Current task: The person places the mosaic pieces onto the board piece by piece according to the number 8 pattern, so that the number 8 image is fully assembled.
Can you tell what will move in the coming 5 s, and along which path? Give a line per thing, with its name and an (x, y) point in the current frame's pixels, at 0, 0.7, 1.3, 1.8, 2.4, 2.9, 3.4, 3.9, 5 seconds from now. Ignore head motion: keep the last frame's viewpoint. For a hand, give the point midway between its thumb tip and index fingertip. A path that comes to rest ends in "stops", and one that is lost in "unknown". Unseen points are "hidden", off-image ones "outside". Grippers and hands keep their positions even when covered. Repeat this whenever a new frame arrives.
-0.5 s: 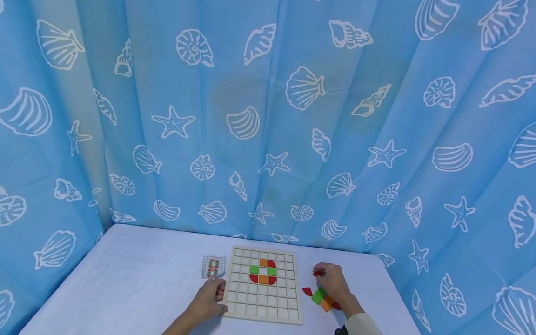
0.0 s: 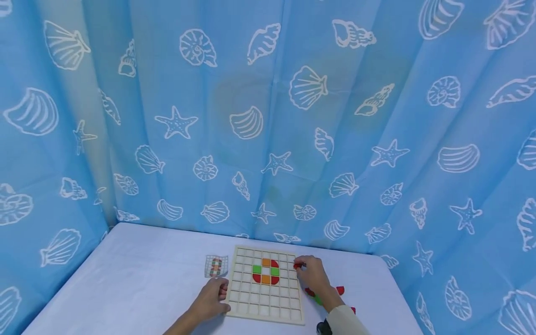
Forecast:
red quarter-circle mosaic piece: (298, 265) (259, 259) stops
orange square mosaic piece: (329, 304) (329, 304) (329, 304) (329, 304) (329, 304) (329, 304) (329, 305) (330, 303) (273, 284)
right hand: (297, 261) (261, 255) (260, 256) (265, 253) (314, 266) (331, 287) (328, 295) (327, 298) (271, 279)

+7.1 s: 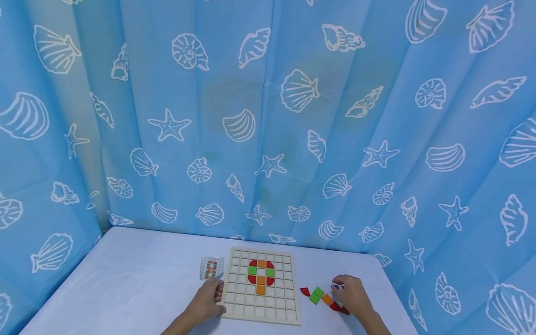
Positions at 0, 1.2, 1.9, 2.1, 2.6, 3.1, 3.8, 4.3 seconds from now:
red quarter-circle mosaic piece: (336, 288) (332, 284) (295, 278) (286, 281) (272, 287) stops
right hand: (332, 281) (328, 282) (293, 274) (284, 276) (270, 283) stops

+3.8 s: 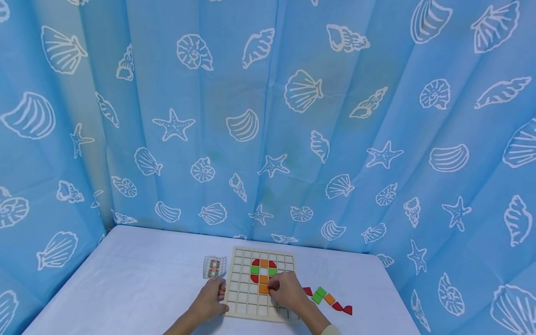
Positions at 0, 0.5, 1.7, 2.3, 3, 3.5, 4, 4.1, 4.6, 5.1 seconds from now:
green square mosaic piece: (321, 292) (321, 292) (320, 293) (320, 293) (321, 289) (290, 290) (274, 298) stops
right hand: (271, 284) (272, 283) (325, 289) (321, 287) (318, 284) (288, 285) (273, 294) (272, 294) (272, 294) (272, 286)

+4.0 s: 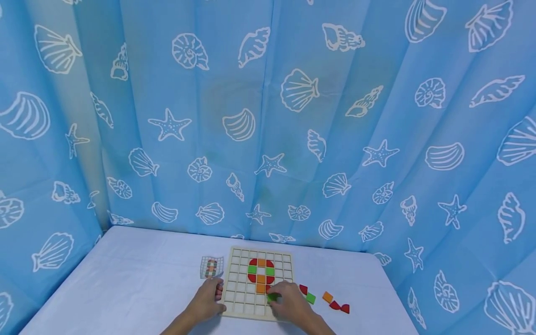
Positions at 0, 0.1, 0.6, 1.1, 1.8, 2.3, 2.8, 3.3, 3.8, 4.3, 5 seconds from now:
right hand: (270, 293) (270, 293) (269, 293) (269, 285) (267, 283) (274, 280) (318, 288) (329, 292) (321, 289) (305, 284) (303, 279)

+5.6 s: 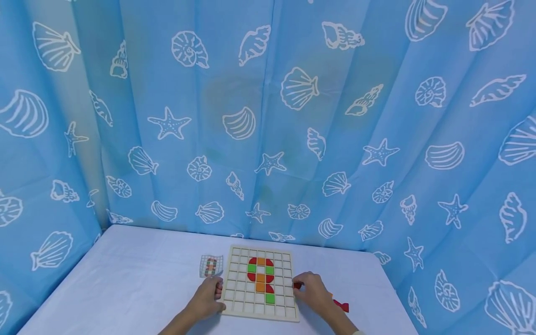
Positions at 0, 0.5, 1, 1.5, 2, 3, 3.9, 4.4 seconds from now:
red quarter-circle mosaic piece: (297, 285) (277, 305) (271, 308) stops
orange square mosaic piece: hidden (328, 295) (328, 295) (328, 295) (328, 295) (324, 294) (265, 298) (261, 306)
right hand: (295, 281) (275, 302) (269, 304) (268, 303) (294, 291) (322, 289) (265, 291) (259, 301)

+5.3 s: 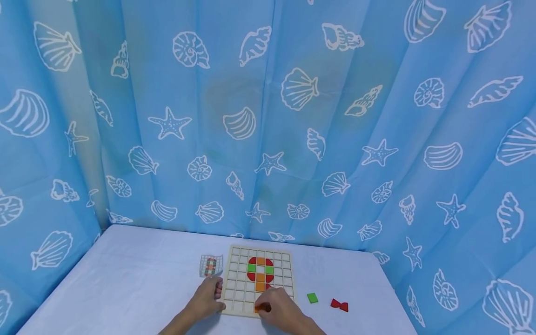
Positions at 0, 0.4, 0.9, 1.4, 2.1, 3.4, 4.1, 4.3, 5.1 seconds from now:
red quarter-circle mosaic piece: (335, 303) (336, 302) (336, 300) (332, 297) (326, 294) (321, 290) (256, 304) (252, 305) (250, 304)
right hand: (260, 301) (306, 286) (331, 294) (330, 292) (325, 290) (316, 287) (255, 299) (251, 300) (248, 301)

